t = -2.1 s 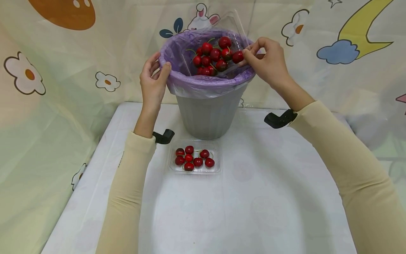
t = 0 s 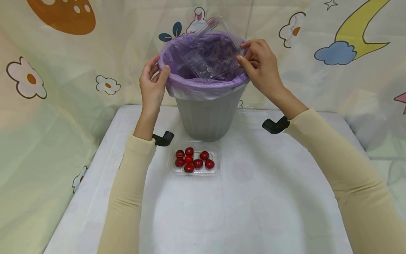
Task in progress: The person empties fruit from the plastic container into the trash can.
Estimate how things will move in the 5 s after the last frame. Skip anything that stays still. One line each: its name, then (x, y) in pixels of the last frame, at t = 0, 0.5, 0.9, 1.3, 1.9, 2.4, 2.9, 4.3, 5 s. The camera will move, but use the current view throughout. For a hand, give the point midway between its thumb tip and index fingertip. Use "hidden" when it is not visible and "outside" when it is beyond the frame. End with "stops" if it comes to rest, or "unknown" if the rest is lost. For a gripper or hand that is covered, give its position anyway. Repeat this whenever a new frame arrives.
clear plastic container: (212, 48) (213, 44) (219, 35) (223, 27) (232, 19) (250, 20) (283, 28) (284, 147) (281, 150)
right hand: (244, 59) (246, 57) (250, 55) (254, 50) (259, 47) (281, 43) (312, 55) (320, 150) (330, 146)

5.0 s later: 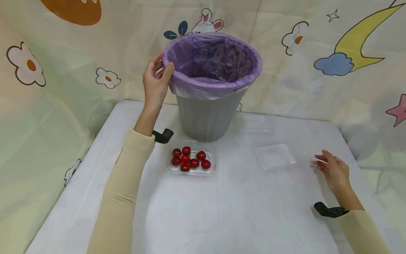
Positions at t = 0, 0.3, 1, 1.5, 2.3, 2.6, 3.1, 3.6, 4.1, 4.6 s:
clear plastic container: (191, 158) (191, 158) (191, 158) (193, 163) (208, 162) (213, 170) (241, 151) (260, 113) (251, 42) (232, 32)
bunch of red cherries: (190, 159) (190, 159) (190, 159) (190, 165) (205, 165) (209, 172) (239, 153) (257, 119) (244, 57) (232, 48)
right hand: (324, 153) (312, 145) (221, 157) (216, 161) (235, 155) (243, 156) (283, 131) (307, 95) (300, 51) (264, 44)

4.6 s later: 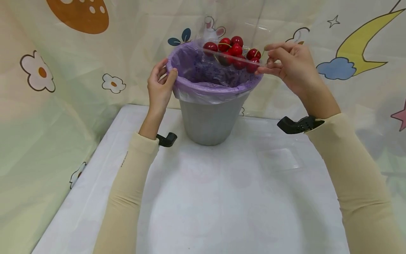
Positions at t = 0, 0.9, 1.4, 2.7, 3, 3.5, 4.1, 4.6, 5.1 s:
clear plastic container: (233, 39) (228, 46) (226, 46) (224, 48) (222, 52) (223, 52) (229, 47) (239, 33) (243, 42)
bunch of red cherries: (233, 54) (228, 57) (229, 54) (225, 55) (217, 69) hidden hidden hidden hidden
right hand: (265, 50) (258, 53) (257, 51) (252, 55) (250, 56) (250, 56) (258, 51) (266, 53) (273, 60)

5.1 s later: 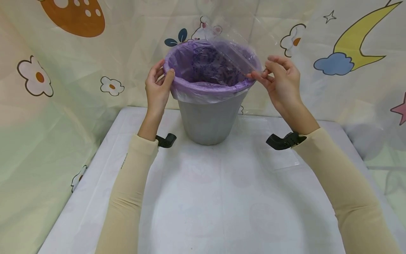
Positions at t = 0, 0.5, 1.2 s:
clear plastic container: (239, 40) (246, 59) (244, 135)
right hand: (269, 58) (283, 78) (274, 140)

